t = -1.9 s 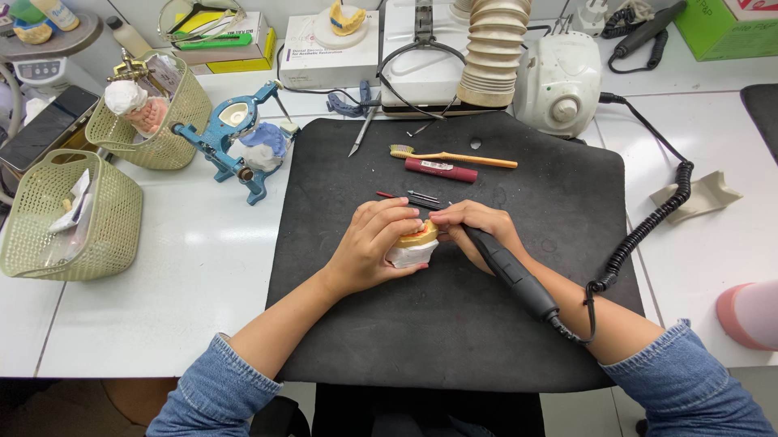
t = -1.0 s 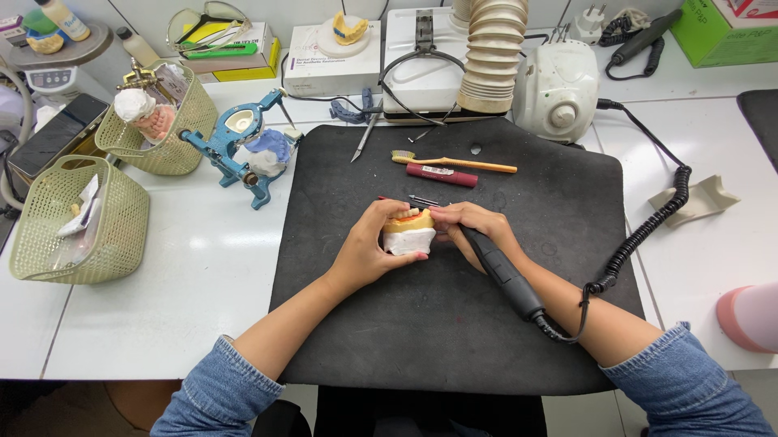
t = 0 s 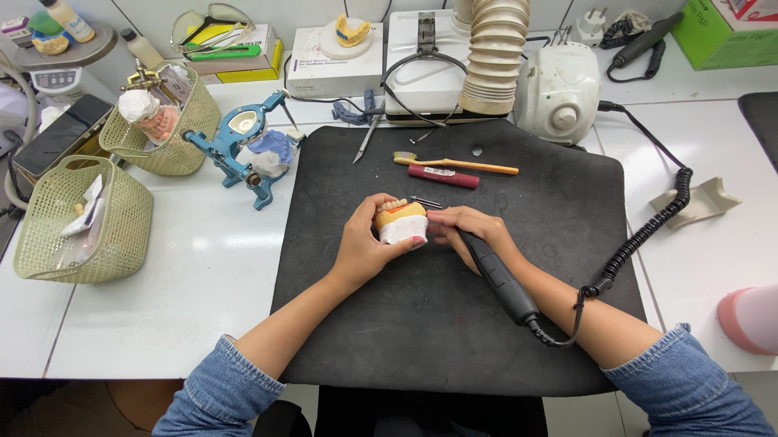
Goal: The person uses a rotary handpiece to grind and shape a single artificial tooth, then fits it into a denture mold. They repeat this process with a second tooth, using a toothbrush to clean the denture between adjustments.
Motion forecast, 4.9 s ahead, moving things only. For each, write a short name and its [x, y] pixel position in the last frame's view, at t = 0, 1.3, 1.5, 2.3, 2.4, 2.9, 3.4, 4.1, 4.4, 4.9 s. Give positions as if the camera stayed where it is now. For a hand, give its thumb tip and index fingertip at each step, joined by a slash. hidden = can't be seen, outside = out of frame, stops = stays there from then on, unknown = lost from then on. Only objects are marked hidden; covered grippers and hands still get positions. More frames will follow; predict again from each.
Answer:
black rotary handpiece: [497, 276] [547, 242] [563, 223] [570, 285] [573, 285] [570, 287] stops
yellow dental model with white base: [401, 226] [399, 242] stops
small curved row of artificial teeth: [393, 204] [406, 247] [409, 246] [431, 261] [431, 263] stops
left hand: [422, 243]/[396, 201] [416, 261]/[404, 251] [416, 260]/[410, 248] [426, 273]/[437, 259] [426, 273]/[439, 264] [429, 278]/[440, 270] stops
right hand: [442, 232]/[430, 215] [479, 197]/[467, 206] [495, 190]/[470, 209] [465, 277]/[486, 267] [466, 276]/[489, 266] [462, 275]/[485, 267] stops

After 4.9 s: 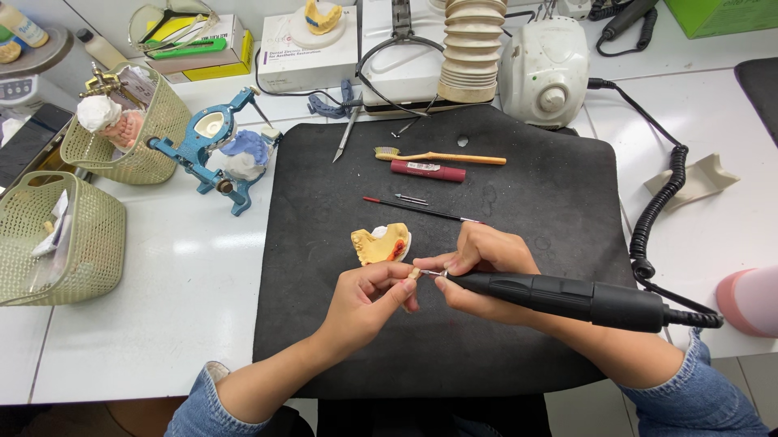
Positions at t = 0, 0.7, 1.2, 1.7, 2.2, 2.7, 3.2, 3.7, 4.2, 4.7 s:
black rotary handpiece: [556, 296] [556, 303] [553, 300] [551, 325] [559, 298] [558, 301] [556, 306] [556, 304] [566, 284] [562, 309]
right hand: [443, 282]/[461, 275] [441, 283]/[459, 276] [441, 283]/[461, 280] [439, 289]/[459, 281] [443, 282]/[466, 276] [442, 286]/[464, 277] [439, 287]/[463, 282] [440, 282]/[462, 276] [458, 279]/[477, 271] [443, 293]/[466, 283]

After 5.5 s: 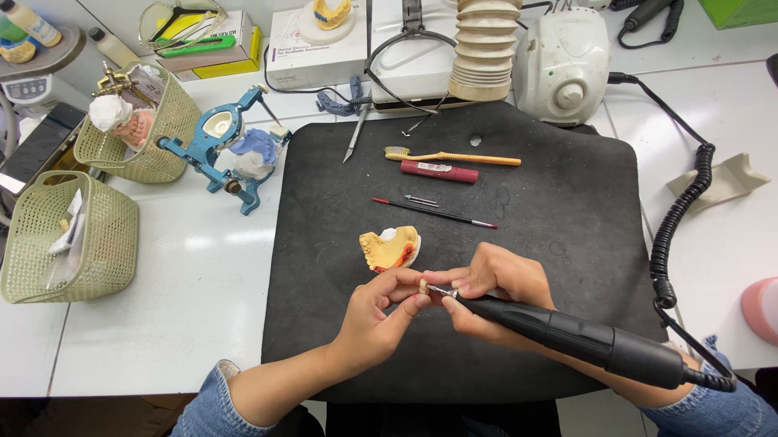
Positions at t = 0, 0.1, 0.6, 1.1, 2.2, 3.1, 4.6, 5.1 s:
black rotary handpiece: [570, 336] [575, 327] [570, 324] [574, 327] [580, 312] [577, 275] [600, 241] [594, 240]
yellow dental model with white base: [390, 249] [390, 249] [390, 249] [390, 249] [390, 249] [390, 249] [404, 263] [408, 267]
small curved row of artificial teeth: [424, 289] [424, 290] [426, 291] [427, 294] [416, 287] [417, 361] [412, 268] [416, 278]
left hand: [423, 299]/[429, 287] [422, 299]/[432, 285] [423, 298]/[434, 286] [425, 301]/[434, 289] [414, 293]/[425, 280] [397, 368]/[392, 349] [421, 285]/[418, 270] [417, 289]/[419, 277]
right hand: [447, 300]/[472, 293] [451, 298]/[474, 293] [450, 295]/[471, 289] [449, 298]/[471, 291] [456, 291]/[478, 286] [471, 259]/[492, 258] [498, 219]/[518, 220] [493, 223]/[513, 224]

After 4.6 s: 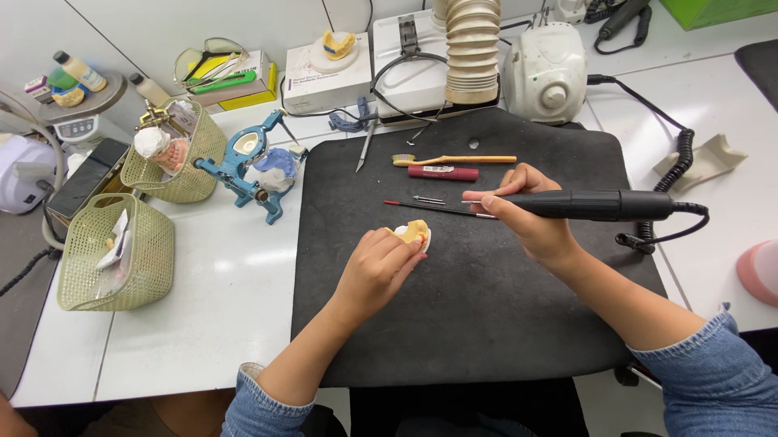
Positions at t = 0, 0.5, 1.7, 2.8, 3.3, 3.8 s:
black rotary handpiece: [576, 205] [572, 207] [565, 194] [573, 184] stops
yellow dental model with white base: [407, 240] [410, 243] [410, 251] [437, 222] [429, 210] [436, 218]
small curved row of artificial teeth: [415, 244] [418, 252] [413, 259] [437, 212] [418, 193] [430, 203]
left hand: [423, 259]/[420, 245] [420, 262]/[420, 250] [418, 282]/[396, 229] [436, 252]/[443, 199] [438, 233]/[413, 182] [432, 238]/[431, 199]
right hand: [487, 196]/[504, 195] [484, 200]/[501, 199] [481, 189]/[497, 185] [494, 179]/[507, 177] stops

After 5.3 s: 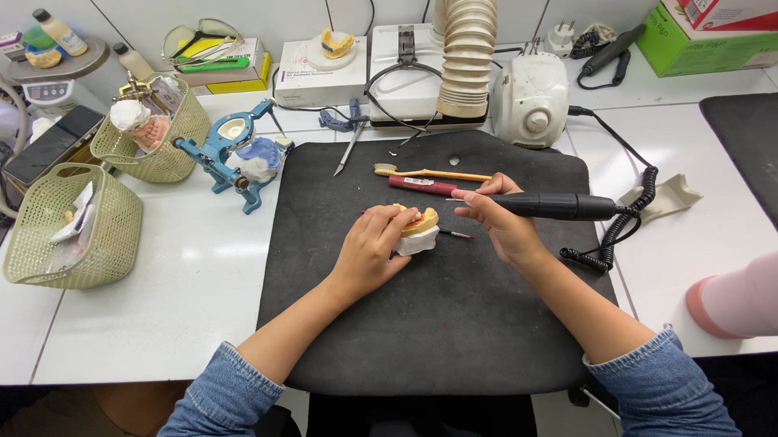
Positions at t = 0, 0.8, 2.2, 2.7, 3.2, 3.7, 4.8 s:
black rotary handpiece: [541, 205] [540, 207] [540, 204] [539, 204] [534, 207] [532, 276] [528, 290]
yellow dental model with white base: [413, 231] [414, 232] [400, 241] stops
small curved row of artificial teeth: [412, 217] [412, 220] [403, 246] [400, 250] [399, 235] [408, 247] [409, 256]
left hand: [409, 252]/[414, 212] [410, 251]/[414, 214] [405, 262]/[400, 248] [393, 245]/[403, 244] [391, 240]/[402, 235] [404, 251]/[409, 245] [409, 259]/[415, 259]
right hand: [470, 195]/[482, 195] [468, 195]/[480, 196] [471, 193]/[483, 194] [470, 194]/[482, 194] [467, 199]/[477, 194] [441, 259]/[458, 255] [435, 264]/[452, 261]

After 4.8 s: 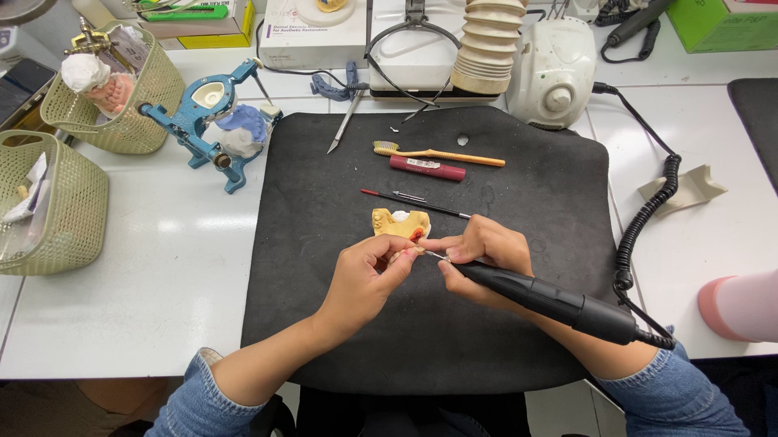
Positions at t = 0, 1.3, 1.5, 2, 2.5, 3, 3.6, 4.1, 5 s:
black rotary handpiece: [545, 299] [546, 314] [546, 315] [541, 326] [564, 302] [558, 301] [546, 322] [554, 308] [557, 301]

